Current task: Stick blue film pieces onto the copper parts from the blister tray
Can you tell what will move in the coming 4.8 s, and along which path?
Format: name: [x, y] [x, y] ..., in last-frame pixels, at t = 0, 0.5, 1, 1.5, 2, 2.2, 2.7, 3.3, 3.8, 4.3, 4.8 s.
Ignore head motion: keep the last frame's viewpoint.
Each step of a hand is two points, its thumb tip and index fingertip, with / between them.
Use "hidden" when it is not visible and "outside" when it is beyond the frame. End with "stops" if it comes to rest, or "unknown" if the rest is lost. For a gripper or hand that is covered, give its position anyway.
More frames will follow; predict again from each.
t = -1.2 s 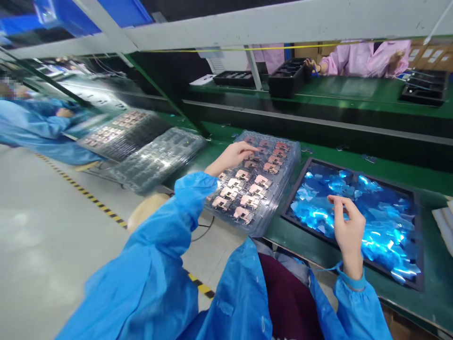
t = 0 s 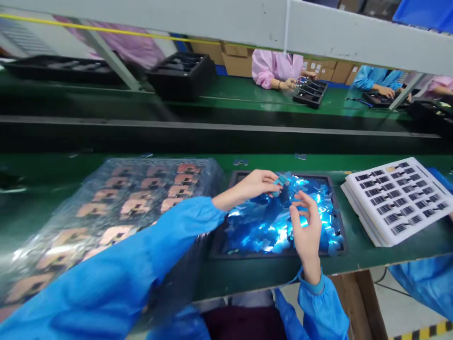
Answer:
copper part: [283, 180] [263, 244] [257, 257] [246, 242] [180, 226] [137, 190] hidden hidden [148, 185] stops
copper part: hidden hidden hidden hidden hidden hidden hidden hidden [302, 178] [276, 227] [245, 243]
left hand: [283, 188]/[281, 184] [263, 254]/[263, 241] [254, 259]/[261, 243] [243, 239]/[248, 230] [166, 225]/[173, 218] [129, 198]/[134, 189] [164, 171]/[167, 171] [321, 160]/[324, 158] [294, 177]/[298, 174] [276, 218]/[271, 201] [252, 223]/[252, 221]
right hand: [293, 206]/[298, 193] [275, 236]/[265, 238] [265, 251]/[255, 252] [255, 273]/[241, 278] [303, 217]/[301, 211] [318, 207]/[313, 201] [318, 207]/[321, 197] [321, 208]/[321, 198] [310, 202]/[307, 193] [280, 210]/[279, 207] [258, 211]/[254, 218]

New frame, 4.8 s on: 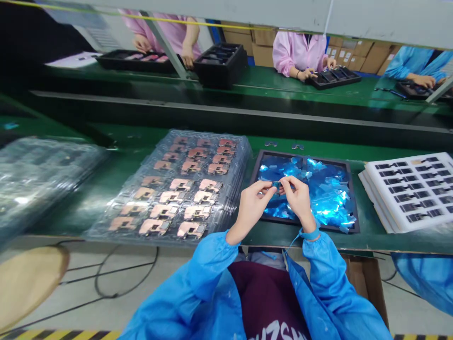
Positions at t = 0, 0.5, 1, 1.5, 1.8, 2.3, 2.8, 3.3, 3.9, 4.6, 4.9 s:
copper part: [277, 187] [272, 185] [264, 182] [262, 174] [264, 177] [229, 171] [203, 143] [201, 147] [199, 151] stops
copper part: hidden hidden hidden hidden hidden hidden hidden hidden [322, 145] [284, 201] [275, 206]
left hand: [276, 188]/[275, 188] [271, 186]/[270, 181] [259, 179]/[261, 177] [259, 175]/[257, 172] [267, 180]/[262, 176] [219, 178]/[219, 169] [203, 140]/[203, 139] [212, 137]/[220, 134] [323, 150]/[323, 147] [282, 209]/[282, 199] [274, 215]/[273, 206]
right hand: [282, 179]/[277, 186] [274, 182]/[270, 182] [275, 190]/[267, 189] [296, 171]/[293, 166] [272, 183]/[272, 175] [283, 180]/[278, 181] [287, 191]/[282, 191] [284, 190]/[277, 191] [315, 191]/[306, 190] [293, 198]/[287, 201] [282, 202]/[277, 207]

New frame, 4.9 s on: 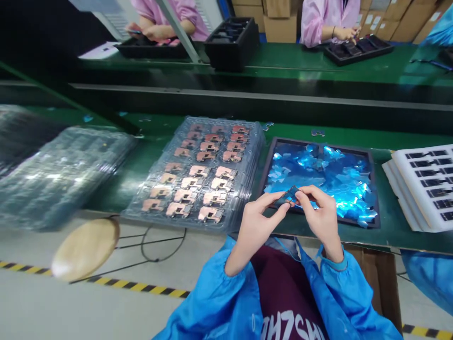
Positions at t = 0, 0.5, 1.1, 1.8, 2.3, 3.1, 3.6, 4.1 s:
copper part: [290, 196] [287, 193] [277, 187] [267, 186] [267, 186] [214, 120] hidden hidden
left hand: [290, 205]/[288, 196] [286, 204]/[288, 194] [277, 196]/[279, 190] [266, 184]/[270, 185] [271, 180]/[273, 185] [220, 121]/[219, 120] unknown
right hand: [298, 192]/[293, 197] [294, 194]/[288, 191] [281, 208]/[271, 203] [297, 212]/[289, 211] [296, 183]/[302, 166] [306, 188]/[300, 185] [317, 185]/[309, 179] [335, 191]/[325, 186]

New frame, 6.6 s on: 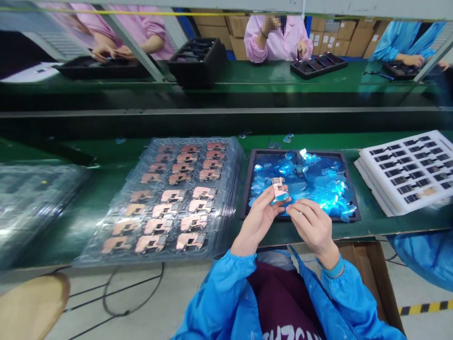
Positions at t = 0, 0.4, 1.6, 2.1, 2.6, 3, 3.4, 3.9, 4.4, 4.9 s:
copper part: [280, 190] [267, 187] [147, 169] [149, 172] [151, 175] stops
copper part: hidden hidden hidden hidden [308, 132] [318, 160] [297, 186] [290, 196] [285, 197] [259, 185]
left hand: [278, 189]/[281, 185] [265, 183]/[266, 187] [154, 168]/[151, 166] [217, 129]/[225, 130] [311, 140]/[309, 137] [319, 169]/[315, 168] [300, 194]/[301, 194] [292, 197]/[297, 195] [284, 199]/[288, 191] [261, 184]/[263, 183]
right hand: [293, 215]/[281, 213] [307, 174]/[306, 167] [296, 195]/[292, 193] [294, 194]/[286, 193] [309, 194]/[300, 192] [317, 168]/[323, 161] [303, 185]/[301, 184] [297, 194]/[291, 188] [291, 204]/[283, 207] [299, 182]/[296, 180]

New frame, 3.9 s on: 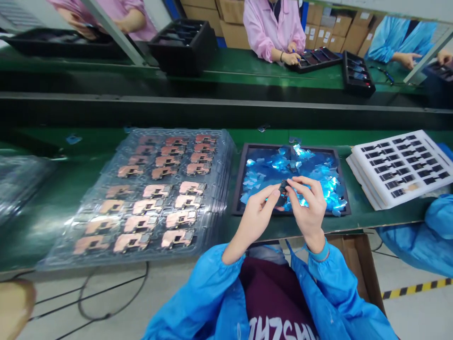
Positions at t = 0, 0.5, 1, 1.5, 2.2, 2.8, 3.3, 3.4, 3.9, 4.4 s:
copper part: [284, 191] [278, 191] [252, 179] [246, 184] [78, 202] hidden hidden hidden [93, 238] [93, 238]
copper part: hidden hidden hidden hidden hidden hidden [317, 140] [318, 138] [314, 163] [294, 183]
left hand: [286, 191]/[291, 190] [278, 193]/[282, 185] [254, 179]/[256, 178] [250, 182]/[248, 189] [83, 203]/[87, 198] [178, 164]/[186, 164] [313, 142]/[317, 137] [314, 142]/[317, 138] [311, 170]/[309, 170] [294, 192]/[295, 180]
right hand: [290, 188]/[285, 183] [284, 199]/[277, 201] [293, 177]/[290, 175] [256, 192]/[261, 188] [281, 187]/[275, 190] [282, 186]/[273, 190] [299, 185]/[290, 185] [301, 184]/[292, 185] [313, 167]/[317, 162] [302, 183]/[298, 175]

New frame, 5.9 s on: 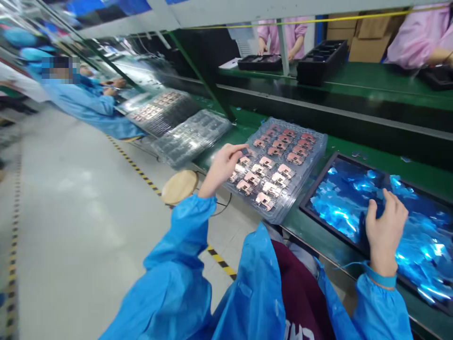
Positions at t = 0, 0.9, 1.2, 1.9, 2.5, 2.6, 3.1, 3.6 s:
copper part: hidden hidden [413, 153] [393, 200] [357, 205] [359, 206] [353, 208] [329, 190]
left hand: [244, 154]/[250, 149] [374, 157]/[376, 159] [426, 174]/[421, 164] [394, 212]/[389, 206] [361, 216]/[360, 206] [361, 216]/[362, 206] [350, 210]/[352, 203] [334, 193]/[332, 188]
right hand: [372, 202]/[383, 189] [403, 211]/[404, 197] [418, 220]/[420, 205] [396, 206]/[397, 204] [367, 208]/[363, 203] [368, 209]/[364, 204] [357, 220]/[348, 214] [373, 208]/[369, 205]

